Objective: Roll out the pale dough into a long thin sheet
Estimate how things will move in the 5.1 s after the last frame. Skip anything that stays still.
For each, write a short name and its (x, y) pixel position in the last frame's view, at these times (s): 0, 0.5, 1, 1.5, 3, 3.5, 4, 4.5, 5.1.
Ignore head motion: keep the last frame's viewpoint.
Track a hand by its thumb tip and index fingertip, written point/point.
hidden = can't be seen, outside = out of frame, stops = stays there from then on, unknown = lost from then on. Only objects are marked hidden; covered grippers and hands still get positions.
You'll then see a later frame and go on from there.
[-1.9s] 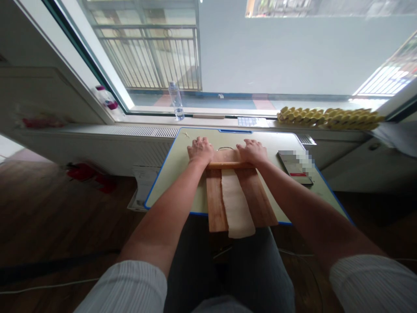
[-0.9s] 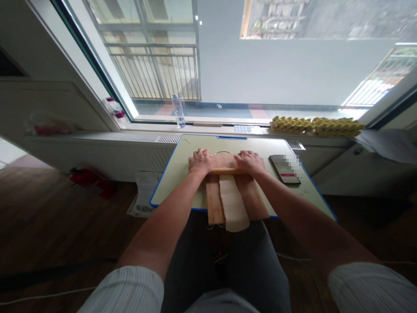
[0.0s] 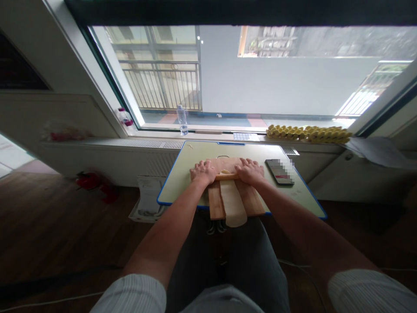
left hand: (212, 167)/(211, 164) (212, 163)/(211, 161) (211, 157)/(210, 155) (210, 152)/(209, 151) (212, 166)/(211, 163) (212, 164)/(212, 163) (226, 171)/(223, 168) (230, 171)/(229, 171) (228, 172)/(225, 170)
right hand: (236, 164)/(239, 158) (235, 161)/(238, 155) (233, 156)/(239, 152) (234, 153)/(240, 150) unknown

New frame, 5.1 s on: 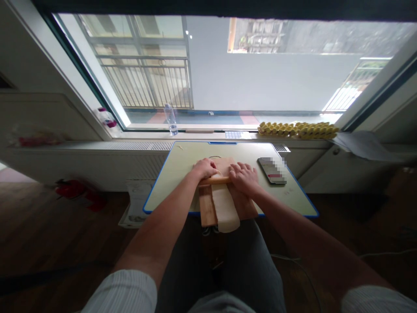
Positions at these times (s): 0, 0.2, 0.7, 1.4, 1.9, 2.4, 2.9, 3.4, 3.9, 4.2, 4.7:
wooden rolling pin: (220, 181) (220, 183) (220, 182) (217, 175) (219, 179) (218, 178) (215, 171) (216, 179) (217, 180) (218, 178) (215, 171)
left hand: (219, 173)/(217, 171) (214, 171)/(213, 168) (210, 171)/(209, 169) (206, 158)/(205, 159) (208, 165)/(207, 165) (208, 170)/(205, 169) (205, 159)/(203, 156) (205, 175)/(205, 173) (207, 179)/(206, 173) (208, 173)/(206, 167) (205, 161)/(203, 157)
right hand: (232, 171)/(231, 166) (234, 176)/(233, 170) (232, 172)/(230, 164) (228, 163)/(228, 156) (230, 169)/(230, 162) (230, 168)/(230, 165) (223, 159)/(226, 153) (228, 176)/(228, 172) (228, 175)/(229, 167) (228, 170)/(228, 164) (225, 160)/(225, 154)

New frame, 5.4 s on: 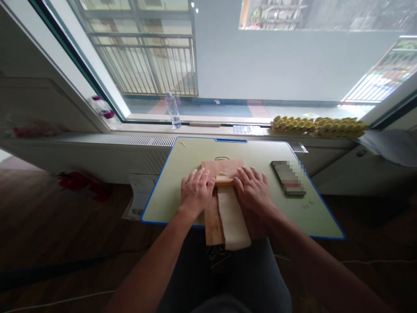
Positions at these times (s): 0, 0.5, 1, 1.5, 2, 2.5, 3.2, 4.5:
wooden rolling pin: (224, 183) (224, 184) (221, 175) (221, 170) (221, 169) (222, 174) (224, 186) (222, 175)
left hand: (214, 180)/(210, 172) (213, 177)/(212, 170) (209, 162)/(208, 156) (209, 155)/(209, 154) (208, 152)/(208, 153) (209, 161)/(208, 160) (213, 185)/(209, 173) (211, 163)/(209, 158)
right hand: (237, 179)/(238, 170) (235, 172)/(234, 170) (230, 162)/(232, 157) (230, 155)/(230, 153) (231, 152)/(231, 151) (231, 162)/(232, 159) (236, 183)/(239, 171) (233, 164)/(234, 160)

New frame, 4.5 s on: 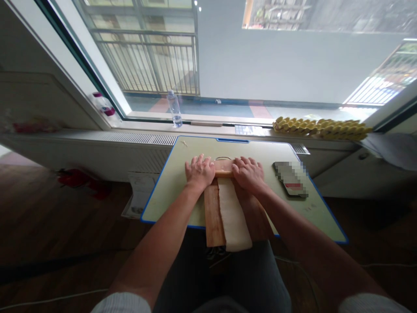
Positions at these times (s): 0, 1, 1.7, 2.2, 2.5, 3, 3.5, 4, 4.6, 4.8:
wooden rolling pin: (223, 175) (226, 185) (225, 181) (223, 175) (222, 173) (224, 178) (225, 184) (227, 181) (226, 183) (226, 185)
left hand: (212, 163)/(210, 158) (212, 178)/(211, 169) (214, 170)/(213, 161) (213, 159)/(211, 153) (212, 156)/(211, 152) (213, 164)/(211, 156) (214, 172)/(212, 166) (225, 172)/(222, 175) (225, 174)/(226, 173) (224, 170)/(225, 168)
right hand: (235, 165)/(235, 161) (239, 176)/(236, 168) (235, 170)/(234, 160) (233, 160)/(234, 153) (232, 157)/(234, 152) (233, 165)/(236, 156) (235, 172)/(237, 163) (235, 170)/(236, 162) (236, 174)/(237, 167) (235, 175)/(236, 168)

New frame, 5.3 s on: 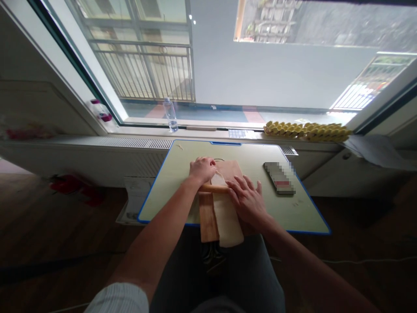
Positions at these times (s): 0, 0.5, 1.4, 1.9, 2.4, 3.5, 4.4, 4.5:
left hand: (214, 168)/(215, 166) (210, 185)/(209, 179) (210, 182)/(207, 175) (214, 192)/(210, 185) (210, 183)/(207, 174) (211, 187)/(209, 178) (208, 178)/(206, 171) (208, 177)/(206, 169)
right hand: (230, 189)/(226, 183) (230, 192)/(227, 184) (230, 187)/(232, 177) (232, 185)/(228, 177) (228, 177)/(228, 167) (232, 181)/(232, 172) (229, 176)/(229, 167) (228, 174)/(229, 165)

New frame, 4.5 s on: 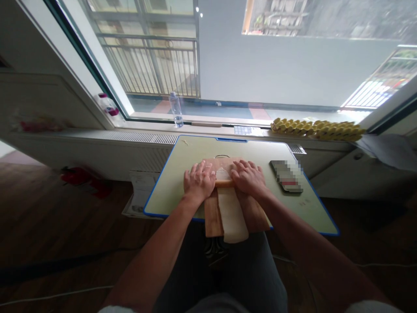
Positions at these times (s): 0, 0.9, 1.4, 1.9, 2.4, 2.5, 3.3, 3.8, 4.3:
left hand: (213, 173)/(211, 165) (214, 172)/(211, 164) (216, 183)/(212, 174) (214, 175)/(211, 169) (212, 167)/(209, 160) (212, 166)/(209, 159) (213, 168)/(210, 162) (215, 179)/(213, 172) (214, 176)/(212, 170)
right hand: (234, 170)/(234, 162) (234, 168)/(235, 159) (238, 180)/(236, 174) (235, 172)/(235, 166) (230, 164)/(233, 157) (229, 162)/(233, 155) (232, 165)/(234, 159) (236, 176)/(236, 170) (235, 173)/(235, 170)

